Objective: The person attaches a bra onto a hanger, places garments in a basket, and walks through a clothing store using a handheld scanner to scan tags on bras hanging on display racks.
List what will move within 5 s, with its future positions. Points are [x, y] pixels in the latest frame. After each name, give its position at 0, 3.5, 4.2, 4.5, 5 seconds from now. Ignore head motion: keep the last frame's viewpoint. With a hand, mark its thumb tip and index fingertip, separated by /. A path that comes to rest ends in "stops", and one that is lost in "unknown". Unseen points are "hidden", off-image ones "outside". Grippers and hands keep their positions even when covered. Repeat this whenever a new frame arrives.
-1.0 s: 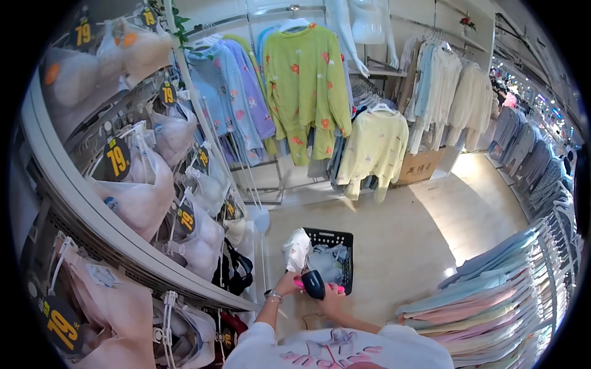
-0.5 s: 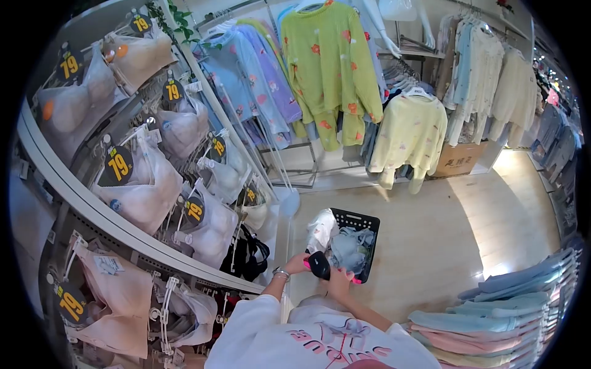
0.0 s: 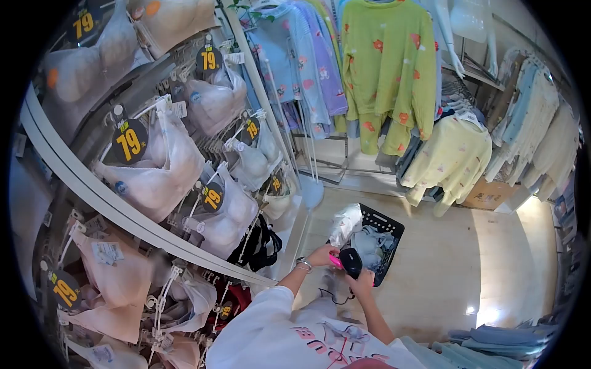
black shopping basket with pink handle: [371, 244] [379, 240] [371, 220] [373, 207] [380, 192]
black handheld barcode scanner: [351, 263] [355, 257] [362, 252] [371, 241] [378, 219]
left hand: [337, 266]/[337, 254] [247, 229]/[250, 195] [355, 223]/[358, 229] [363, 214]/[366, 218] [373, 193]/[370, 198]
right hand: [347, 276]/[355, 272] [347, 271]/[360, 260] [354, 263]/[364, 261] [360, 249]/[370, 254] [368, 224]/[376, 228]

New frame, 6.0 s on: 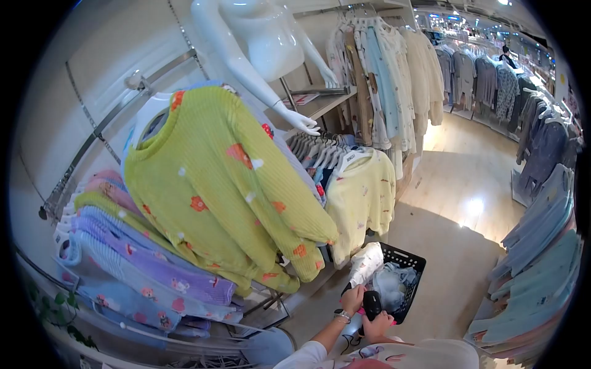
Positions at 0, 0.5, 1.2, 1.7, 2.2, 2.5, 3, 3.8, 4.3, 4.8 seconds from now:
black shopping basket with pink handle: [390, 281] [408, 261] [437, 241] [446, 232] [461, 226] [473, 222] [492, 209] [496, 184] [498, 176] [506, 174]
black handheld barcode scanner: [372, 304] [385, 277] [418, 253] [436, 241] [453, 232] [468, 227] [484, 211] [493, 188] [499, 182] [501, 174]
left hand: [362, 285]/[364, 290] [382, 256]/[380, 261] [419, 231]/[416, 238] [435, 223]/[429, 230] [450, 215]/[446, 221] [465, 213]/[459, 218] [479, 197]/[474, 202] [489, 177]/[484, 182] [493, 169]/[490, 173] [499, 164]/[496, 167]
right hand: [364, 316]/[372, 313] [376, 286]/[385, 291] [407, 256]/[412, 265] [425, 243]/[432, 247] [445, 233]/[448, 244] [463, 229]/[465, 240] [480, 215]/[483, 223] [490, 191]/[493, 198] [494, 183]/[496, 188] [497, 173]/[498, 182]

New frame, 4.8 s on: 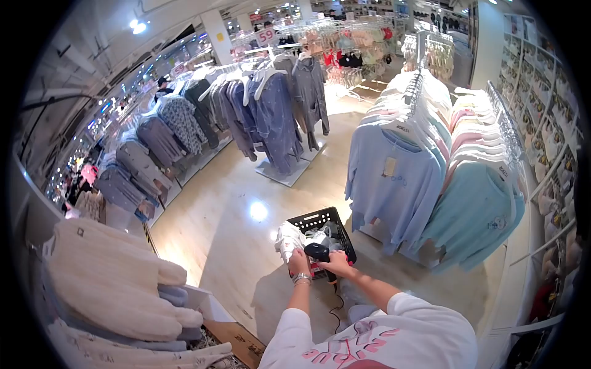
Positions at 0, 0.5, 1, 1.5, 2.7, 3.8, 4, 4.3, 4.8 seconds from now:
black shopping basket with pink handle: [319, 240] [326, 209] [330, 183] [331, 162] [343, 126] [351, 116] stops
black handheld barcode scanner: [317, 252] [308, 226] [304, 196] [307, 172] [331, 131] [345, 121] stops
left hand: [299, 247]/[300, 253] [293, 218]/[293, 224] [295, 191]/[295, 195] [301, 164]/[300, 170] [330, 131]/[328, 134] [341, 121]/[339, 125] stops
right hand: [318, 265]/[326, 261] [307, 238]/[314, 236] [303, 207]/[308, 200] [306, 182]/[311, 177] [328, 137]/[333, 134] [341, 124]/[346, 125] stops

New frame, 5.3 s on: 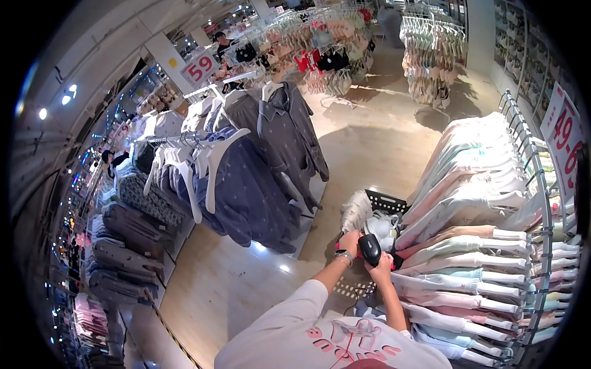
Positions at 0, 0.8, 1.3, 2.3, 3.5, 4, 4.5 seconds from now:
black shopping basket with pink handle: [378, 223] [376, 225] [374, 227] [373, 223] [375, 222] [371, 212] [376, 187]
black handheld barcode scanner: [369, 249] [380, 250] [381, 252] [378, 249] [381, 242] [385, 228] [387, 203]
left hand: [362, 234]/[357, 237] [366, 238]/[364, 241] [366, 244]/[367, 245] [365, 235]/[363, 238] [368, 229]/[366, 232] [370, 218]/[368, 221] [373, 194]/[371, 198]
right hand: [366, 264]/[371, 256] [377, 263]/[381, 256] [379, 265]/[382, 257] [375, 260]/[380, 255] [377, 254]/[383, 248] [381, 238]/[388, 233] [383, 212]/[390, 208]

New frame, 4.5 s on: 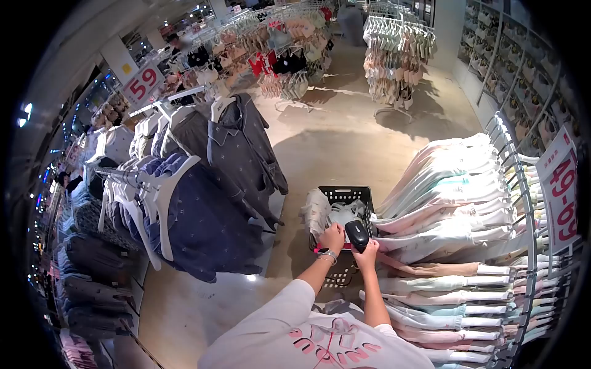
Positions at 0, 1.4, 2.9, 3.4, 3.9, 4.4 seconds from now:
black shopping basket with pink handle: [344, 217] [355, 138] [416, 110] [425, 104] [441, 101] [447, 100]
black handheld barcode scanner: [356, 235] [358, 146] [415, 114] [432, 114] [448, 108] [456, 107]
left hand: [340, 225]/[338, 228] [346, 135]/[344, 140] [410, 108]/[406, 110] [426, 106]/[423, 108] [440, 103]/[438, 106] [450, 97]/[447, 100]
right hand: [353, 246]/[361, 240] [351, 150]/[358, 155] [408, 115]/[412, 118] [428, 115]/[429, 116] [444, 107]/[445, 110] [453, 108]/[455, 111]

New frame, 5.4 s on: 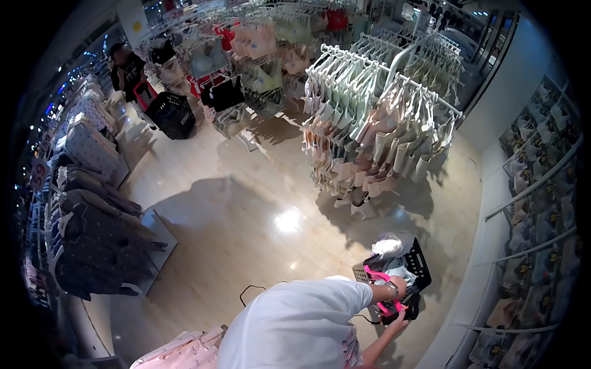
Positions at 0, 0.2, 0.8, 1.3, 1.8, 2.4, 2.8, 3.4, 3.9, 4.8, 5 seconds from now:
black shopping basket with pink handle: [395, 272] [405, 270] [448, 263] [457, 260] [461, 253] [460, 225] [460, 202] [463, 188] [476, 181] [486, 174] [485, 172]
black handheld barcode scanner: [411, 307] [420, 302] [442, 281] [455, 274] [461, 266] [467, 242] [466, 220] [469, 204] [475, 183] [481, 176] [481, 178]
left hand: [402, 291]/[398, 290] [410, 288]/[407, 285] [442, 267]/[437, 267] [452, 259]/[445, 260] [459, 250]/[452, 254] [465, 230]/[458, 235] [462, 207]/[456, 210] [482, 179]/[482, 181] [549, 167]/[554, 175] [547, 162]/[551, 166] [545, 154]/[550, 158]
right hand: [404, 309]/[401, 308] [413, 305]/[410, 304] [436, 286]/[437, 285] [450, 282]/[453, 278] [456, 274]/[459, 270] [462, 249]/[464, 246] [462, 225]/[462, 225] [465, 206]/[466, 206] [472, 188]/[474, 188] [478, 179]/[480, 180] [478, 180]/[480, 181]

